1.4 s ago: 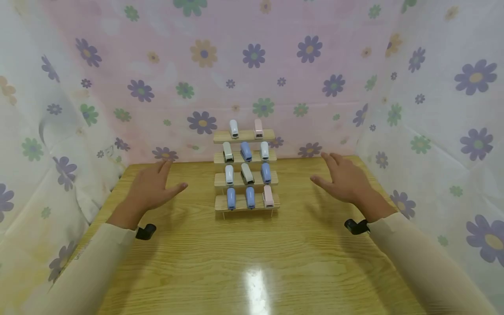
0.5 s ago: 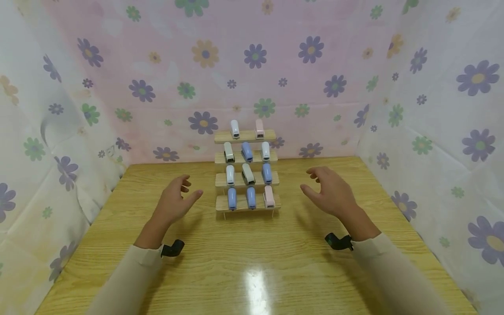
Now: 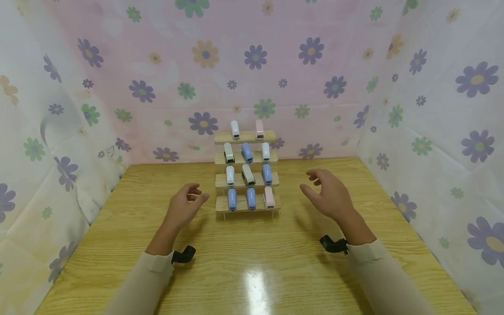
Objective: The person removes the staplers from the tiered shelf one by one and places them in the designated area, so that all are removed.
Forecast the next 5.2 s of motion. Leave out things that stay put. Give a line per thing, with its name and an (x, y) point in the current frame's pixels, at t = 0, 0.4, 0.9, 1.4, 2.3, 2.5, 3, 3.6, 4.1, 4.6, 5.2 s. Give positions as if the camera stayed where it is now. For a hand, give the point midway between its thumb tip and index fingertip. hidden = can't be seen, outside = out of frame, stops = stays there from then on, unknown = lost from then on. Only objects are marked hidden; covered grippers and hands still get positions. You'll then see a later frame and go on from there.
left hand: (208, 189) (215, 194) (218, 199) (222, 203) stops
right hand: (308, 179) (306, 178) (305, 176) (298, 167) (281, 148) (278, 146) (273, 139) (266, 133) stops

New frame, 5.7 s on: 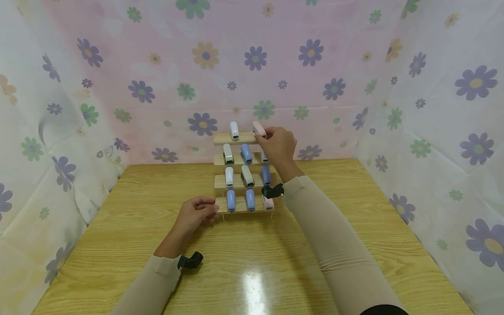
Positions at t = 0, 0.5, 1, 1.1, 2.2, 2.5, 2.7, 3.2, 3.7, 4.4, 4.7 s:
pink mini stapler: (260, 129) (265, 129) (275, 129) (275, 129) (300, 150) (304, 158) (304, 162) (301, 172) (300, 179) stops
right hand: (263, 133) (268, 133) (278, 134) (279, 135) (305, 154) (309, 163) (309, 167) (306, 177) (304, 184) stops

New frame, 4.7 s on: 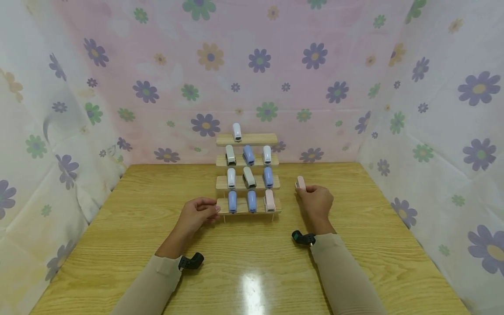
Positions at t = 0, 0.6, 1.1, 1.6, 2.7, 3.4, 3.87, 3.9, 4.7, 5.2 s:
right hand: (305, 190) (305, 191) (305, 191) (305, 190) (306, 187) (307, 181) (306, 171) (306, 170) (296, 155) (290, 148)

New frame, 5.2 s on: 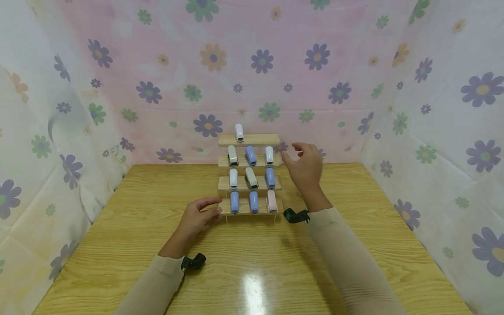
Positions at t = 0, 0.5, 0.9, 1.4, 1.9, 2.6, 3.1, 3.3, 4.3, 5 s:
white mini stapler: (239, 133) (239, 133) (239, 133) (239, 133) (239, 133) (240, 131) (241, 131) (240, 132) (256, 132) (279, 137)
right hand: (292, 149) (281, 141) (272, 135) (261, 131) (253, 132) (242, 137) (244, 138) (244, 137) (260, 137) (285, 141)

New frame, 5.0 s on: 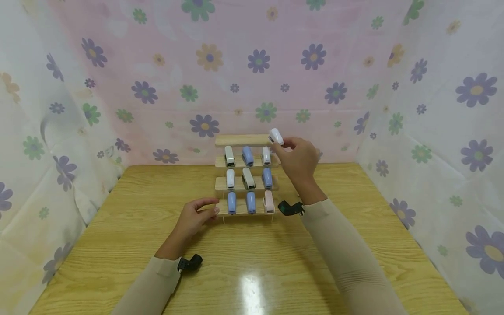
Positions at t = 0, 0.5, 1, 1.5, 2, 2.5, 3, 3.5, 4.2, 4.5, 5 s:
white mini stapler: (276, 137) (294, 149) (310, 163) (315, 180) (313, 184) stops
right hand: (282, 142) (301, 153) (317, 167) (320, 183) (320, 188) (320, 190) stops

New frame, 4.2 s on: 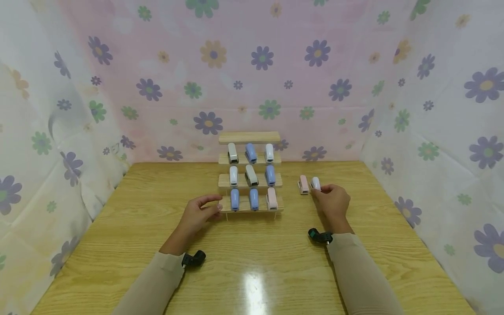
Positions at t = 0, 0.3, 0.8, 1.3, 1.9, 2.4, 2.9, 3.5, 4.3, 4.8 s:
right hand: (321, 191) (321, 190) (321, 190) (321, 190) (323, 187) (324, 179) (316, 168) (304, 153) (283, 151) (275, 152)

